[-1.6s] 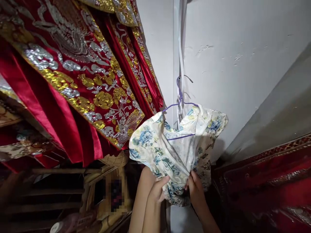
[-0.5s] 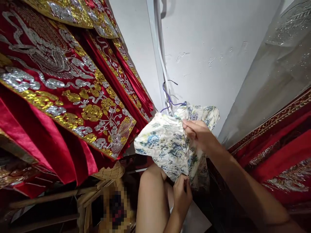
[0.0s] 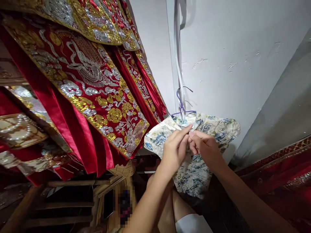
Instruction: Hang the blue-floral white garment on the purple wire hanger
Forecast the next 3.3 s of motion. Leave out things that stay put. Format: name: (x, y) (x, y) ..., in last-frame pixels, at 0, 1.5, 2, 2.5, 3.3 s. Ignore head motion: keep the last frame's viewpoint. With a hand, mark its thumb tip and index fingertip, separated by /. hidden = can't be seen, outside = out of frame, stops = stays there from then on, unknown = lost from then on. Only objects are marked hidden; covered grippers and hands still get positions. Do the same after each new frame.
blue-floral white garment: (192, 154) (197, 189) (202, 193) (181, 162) (186, 159)
left hand: (186, 138)/(189, 130) (225, 211)/(232, 222) (186, 175)/(191, 182) (158, 165)/(152, 175) (165, 127)/(159, 126)

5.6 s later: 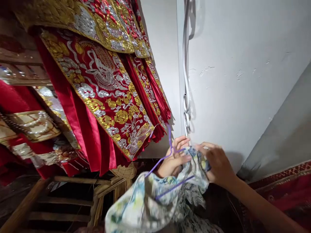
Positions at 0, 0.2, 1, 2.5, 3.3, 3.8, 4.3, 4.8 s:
blue-floral white garment: (163, 197) (189, 167) (186, 161) (196, 160) (186, 150) (196, 181) (202, 186) (206, 196)
purple wire hanger: (170, 165) (204, 128) (184, 124) stops
left hand: (190, 155)/(186, 140) (160, 156)/(175, 157) (187, 190)/(182, 178) (199, 193)/(200, 195) (142, 134)/(143, 138) (159, 171)/(163, 172) (230, 220)/(235, 214) (184, 171)/(184, 156)
right hand: (201, 164)/(195, 145) (223, 151)/(226, 135) (191, 182)/(193, 193) (198, 130)/(195, 136) (195, 168)/(200, 179) (194, 206)/(201, 221) unknown

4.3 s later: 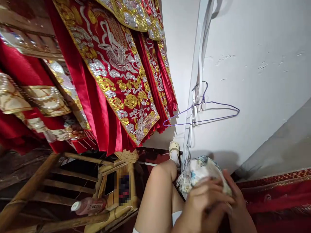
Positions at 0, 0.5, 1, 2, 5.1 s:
blue-floral white garment: (203, 176) (207, 185) (198, 172) (198, 156) (170, 154)
left hand: (228, 208)/(234, 204) (187, 161)/(187, 148) (174, 176)/(169, 177) (178, 120)/(184, 121) unknown

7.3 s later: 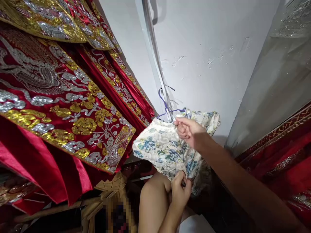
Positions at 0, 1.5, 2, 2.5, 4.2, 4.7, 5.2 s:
blue-floral white garment: (176, 149) (172, 163) (196, 182) (193, 190) (188, 155) (183, 150) (178, 144)
purple wire hanger: (169, 111) (169, 111) (169, 111) (169, 111) (175, 113) (167, 109) (157, 105)
left hand: (188, 181)/(187, 185) (139, 168)/(141, 169) (214, 203)/(220, 209) (166, 168)/(181, 168) (142, 126)/(144, 128) unknown
right hand: (174, 119)/(176, 127) (184, 176)/(191, 190) unknown

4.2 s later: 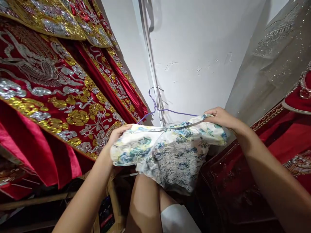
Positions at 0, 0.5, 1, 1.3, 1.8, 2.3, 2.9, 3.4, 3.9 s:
blue-floral white garment: (171, 150) (167, 145) (162, 140) (155, 190) (135, 190) (158, 143) (159, 151) (153, 149) (161, 143)
purple wire hanger: (160, 113) (152, 109) (144, 105) (101, 160) (126, 165) (160, 108) (154, 118) stops

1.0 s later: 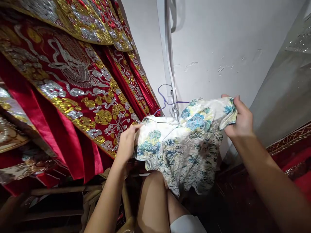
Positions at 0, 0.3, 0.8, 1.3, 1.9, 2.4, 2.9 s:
blue-floral white garment: (182, 144) (180, 199) (154, 194) (174, 145) (174, 154) (168, 152) (175, 146)
purple wire hanger: (168, 106) (133, 161) (151, 168) (181, 110) (174, 119) stops
left hand: (139, 127)/(144, 127) (136, 136)/(147, 142) (157, 135)/(167, 140) (165, 159)/(166, 152) (175, 176)/(169, 165) (177, 179)/(171, 170) (176, 182)/(175, 175)
right hand: (235, 94)/(216, 94) (195, 228)/(169, 193) (182, 168)/(176, 146) (202, 131)/(207, 109) (192, 167)/(188, 163) (185, 170)/(184, 186) (183, 177)/(184, 185)

